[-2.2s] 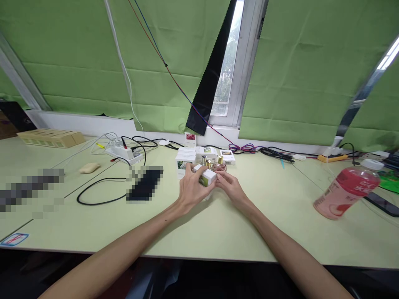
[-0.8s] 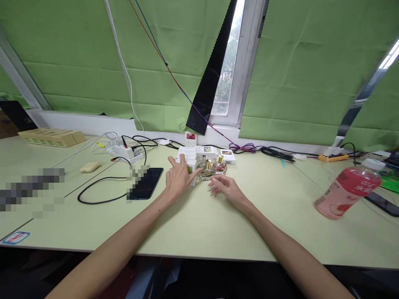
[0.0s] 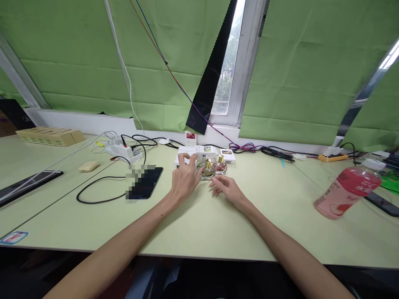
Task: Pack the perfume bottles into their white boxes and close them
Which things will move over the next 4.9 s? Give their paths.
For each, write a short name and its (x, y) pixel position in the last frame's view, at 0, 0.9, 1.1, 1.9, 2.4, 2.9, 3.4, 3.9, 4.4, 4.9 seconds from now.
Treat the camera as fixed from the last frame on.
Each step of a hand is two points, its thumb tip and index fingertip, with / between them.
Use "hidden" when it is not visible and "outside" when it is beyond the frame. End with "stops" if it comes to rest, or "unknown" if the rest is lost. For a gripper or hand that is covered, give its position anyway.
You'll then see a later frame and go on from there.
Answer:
white perfume box with amber picture: (228, 155) (228, 155) (228, 155) (228, 155) (228, 155) (228, 155) (228, 155) (232, 159) (235, 165) (238, 164)
left hand: (201, 166)/(195, 157) (207, 179)/(203, 183) (216, 188)/(213, 195) (220, 197)/(213, 205) (219, 188)/(218, 204) (217, 187)/(222, 194) (219, 186)/(223, 189) (223, 192)/(224, 184) (223, 197)/(225, 189) (223, 198)/(224, 193)
right hand: (213, 178)/(211, 182) (213, 178)/(211, 183) (217, 175)/(215, 181) (232, 169)/(231, 170) (226, 160)/(233, 155) unknown

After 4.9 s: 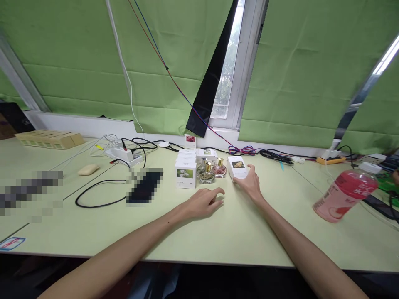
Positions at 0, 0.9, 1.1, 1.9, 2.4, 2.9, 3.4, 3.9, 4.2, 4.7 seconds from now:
white perfume box with amber picture: (238, 168) (216, 168) (216, 169) (221, 177) (216, 181) stops
left hand: (224, 201)/(224, 197) (217, 180)/(212, 170) (217, 180)/(212, 171) (216, 184)/(214, 171) (214, 181)/(208, 161) (211, 184)/(213, 165) (219, 185)/(211, 168) (222, 186)/(210, 172) (221, 186)/(209, 176) (219, 185)/(208, 176)
right hand: (236, 178)/(246, 165) (212, 189)/(229, 165) (213, 188)/(228, 164) (218, 184)/(222, 174) (215, 188)/(219, 179) (214, 190)/(218, 179) (214, 191)/(217, 174) (213, 192)/(218, 173) (212, 194)/(218, 171) (217, 191)/(221, 167)

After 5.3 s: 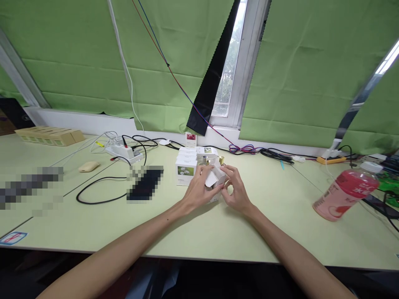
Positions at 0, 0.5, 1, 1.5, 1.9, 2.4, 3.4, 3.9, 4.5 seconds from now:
left hand: (222, 184)/(216, 167) (220, 184)/(219, 170) (222, 184)/(219, 169) (221, 184)/(216, 169) (218, 180)/(214, 168) (216, 178)/(211, 166) (221, 186)/(217, 174) (224, 192)/(221, 177) (222, 189)/(219, 175)
right hand: (224, 187)/(219, 170) (225, 186)/(221, 172) (224, 185)/(223, 172) (223, 186)/(222, 171) (223, 184)/(224, 167) (217, 183)/(217, 167) unknown

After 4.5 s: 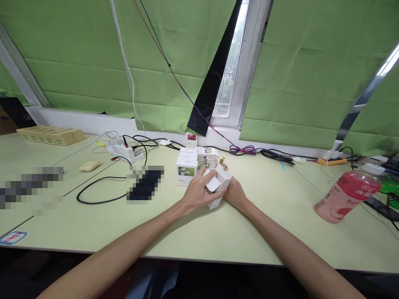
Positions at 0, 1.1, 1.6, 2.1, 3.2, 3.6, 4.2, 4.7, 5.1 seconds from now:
round glass perfume bottle with gold cap: hidden (230, 179) (231, 179) (232, 175) (237, 172) (233, 173) (229, 177) (228, 179) (227, 180)
right hand: (220, 186)/(216, 168) (226, 181)/(223, 166) (228, 182)/(224, 166) (229, 180)/(228, 165) (240, 167)/(248, 166) (237, 167)/(244, 166) (232, 171)/(237, 168) (230, 172)/(235, 169) (228, 173)/(235, 170)

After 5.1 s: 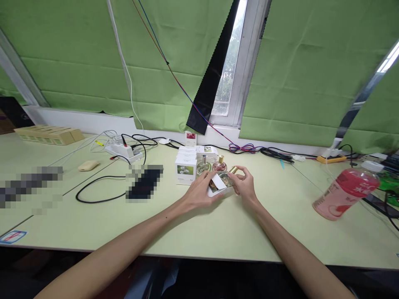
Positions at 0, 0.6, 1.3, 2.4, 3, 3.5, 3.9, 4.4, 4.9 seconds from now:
right hand: (227, 171)/(234, 169) (225, 173)/(232, 170) (224, 174)/(231, 171) (230, 168)/(229, 175) (230, 169)/(229, 177) (230, 171)/(229, 178) (230, 173)/(230, 180) (228, 173)/(230, 179) (227, 173)/(228, 177)

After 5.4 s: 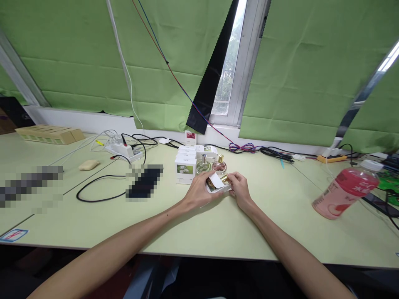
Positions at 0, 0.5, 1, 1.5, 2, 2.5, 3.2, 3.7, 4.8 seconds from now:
left hand: (223, 193)/(218, 171) (223, 194)/(219, 172) (223, 193)/(219, 170) (224, 194)/(220, 171) (224, 195)/(222, 171) (225, 195)/(222, 171) (225, 196)/(222, 171) (224, 191)/(220, 167) (219, 185)/(211, 167)
right hand: (226, 173)/(229, 179) (224, 174)/(227, 179) (223, 175)/(225, 180) (221, 177)/(224, 181) (220, 179)/(222, 182) (220, 180)/(221, 183) (220, 181)/(220, 184) (228, 168)/(227, 174) (215, 185)/(223, 165)

